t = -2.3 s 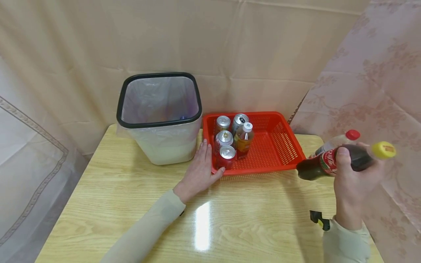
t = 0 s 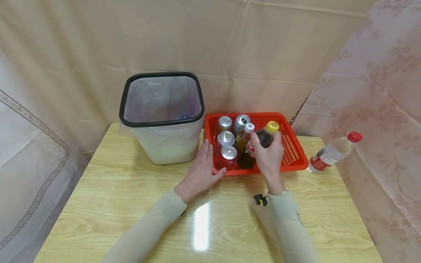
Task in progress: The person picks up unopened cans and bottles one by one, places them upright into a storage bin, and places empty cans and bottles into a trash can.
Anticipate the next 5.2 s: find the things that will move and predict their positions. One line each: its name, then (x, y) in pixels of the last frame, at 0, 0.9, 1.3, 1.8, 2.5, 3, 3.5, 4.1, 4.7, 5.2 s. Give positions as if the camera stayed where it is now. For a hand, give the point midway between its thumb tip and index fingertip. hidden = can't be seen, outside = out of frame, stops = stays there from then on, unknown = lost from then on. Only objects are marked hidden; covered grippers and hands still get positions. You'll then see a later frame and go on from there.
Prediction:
right hand: (260, 132) (254, 135) (251, 135) (251, 136) (281, 143) (313, 149) (349, 148) (353, 146) (344, 141) (340, 141)

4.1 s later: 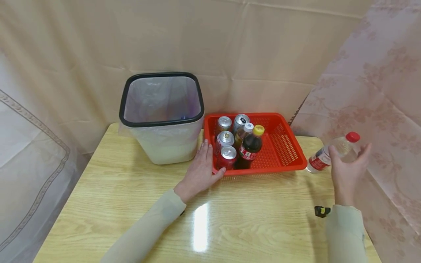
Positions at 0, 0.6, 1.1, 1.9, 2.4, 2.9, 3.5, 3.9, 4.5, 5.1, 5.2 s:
clear water bottle with red cap: (331, 152) (331, 153) (331, 152) (332, 156) (338, 159) (353, 153) (342, 146) (322, 143) (298, 141) (289, 140) (288, 140)
right hand: (351, 146) (343, 141) (339, 141) (340, 144) (348, 146) (362, 140) (351, 132) (327, 128) (302, 126) (293, 126) (291, 126)

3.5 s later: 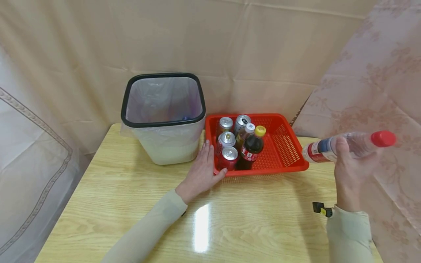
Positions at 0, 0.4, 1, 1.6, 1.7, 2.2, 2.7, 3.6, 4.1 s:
clear water bottle with red cap: (345, 147) (324, 144) (300, 141) (291, 141) (289, 141) (284, 142) (276, 148) (269, 150) (269, 149)
right hand: (354, 133) (329, 129) (304, 127) (294, 126) (293, 126) (288, 128) (283, 134) (272, 138) (278, 137)

